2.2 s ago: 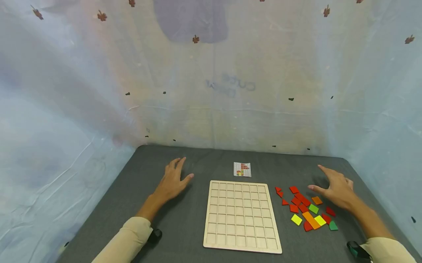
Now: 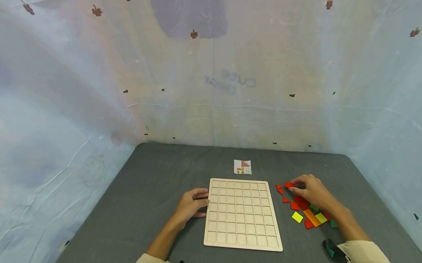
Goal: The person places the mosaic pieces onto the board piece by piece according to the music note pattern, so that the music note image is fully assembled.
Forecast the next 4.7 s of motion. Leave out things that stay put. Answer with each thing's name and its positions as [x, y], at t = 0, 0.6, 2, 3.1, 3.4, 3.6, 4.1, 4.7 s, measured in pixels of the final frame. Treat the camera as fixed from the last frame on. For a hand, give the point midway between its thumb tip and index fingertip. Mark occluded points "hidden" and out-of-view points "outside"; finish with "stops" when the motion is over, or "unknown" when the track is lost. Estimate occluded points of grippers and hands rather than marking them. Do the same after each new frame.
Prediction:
red square mosaic tile: [289, 186] [275, 184] [247, 184] [240, 185] stops
right hand: [288, 188] [274, 186] [246, 186] [239, 187] [238, 186] [237, 186] [236, 186] [248, 184]

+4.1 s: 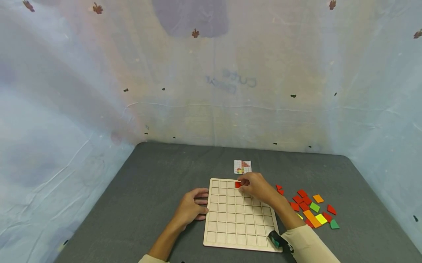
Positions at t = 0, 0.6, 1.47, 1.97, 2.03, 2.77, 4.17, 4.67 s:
red triangle mosaic tile: [279, 187] [279, 187] [279, 187] [279, 187] [279, 187] [278, 187] [268, 183] [259, 182]
right hand: [236, 187] [249, 184] [270, 185] [274, 189] [274, 189] [274, 190] [263, 186] [254, 186]

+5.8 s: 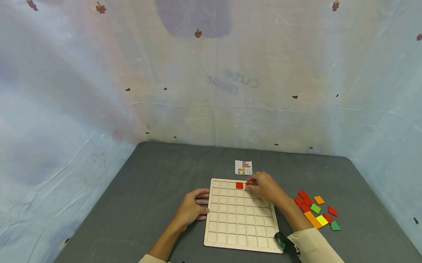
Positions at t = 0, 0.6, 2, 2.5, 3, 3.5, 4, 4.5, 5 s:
right hand: [244, 188] [246, 189] [263, 186] [280, 187] [291, 191] [296, 197] [296, 199] stops

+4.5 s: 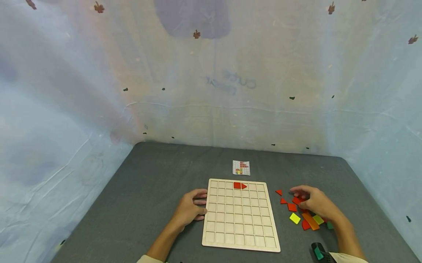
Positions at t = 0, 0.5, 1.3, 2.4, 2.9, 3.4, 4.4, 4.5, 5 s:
red square mosaic tile: [297, 201] [296, 200] [295, 197] [279, 194] [270, 193] [256, 191] [242, 192] stops
right hand: [293, 200] [294, 200] [294, 199] [277, 198] [267, 197] [253, 194] [240, 193] stops

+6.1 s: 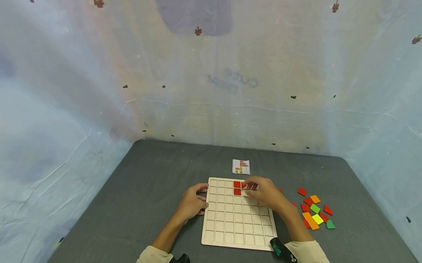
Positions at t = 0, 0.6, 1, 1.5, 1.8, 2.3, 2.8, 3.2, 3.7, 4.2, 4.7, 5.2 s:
red square mosaic tile: [302, 192] [302, 192] [302, 192] [302, 192] [302, 192] [302, 192] [303, 192] [302, 192] [296, 188] [286, 187] [277, 187] [270, 187]
right hand: [242, 190] [259, 186] [271, 184] [284, 183] [295, 185] [301, 190] [302, 194] [301, 194] [295, 191] [284, 189] [274, 190] [268, 189]

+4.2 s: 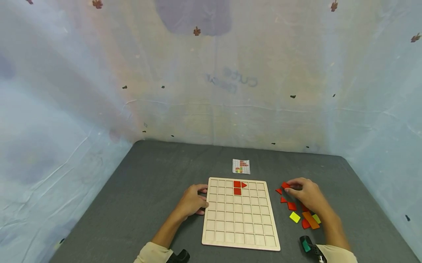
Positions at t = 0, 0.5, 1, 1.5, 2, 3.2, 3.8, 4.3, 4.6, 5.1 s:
red square mosaic tile: [286, 186] [277, 187] [270, 187] [263, 187] [258, 187] [246, 190] stops
right hand: [284, 189] [275, 189] [268, 189] [261, 189] [255, 188] [244, 192] [244, 193] [245, 191] [251, 189] [263, 189]

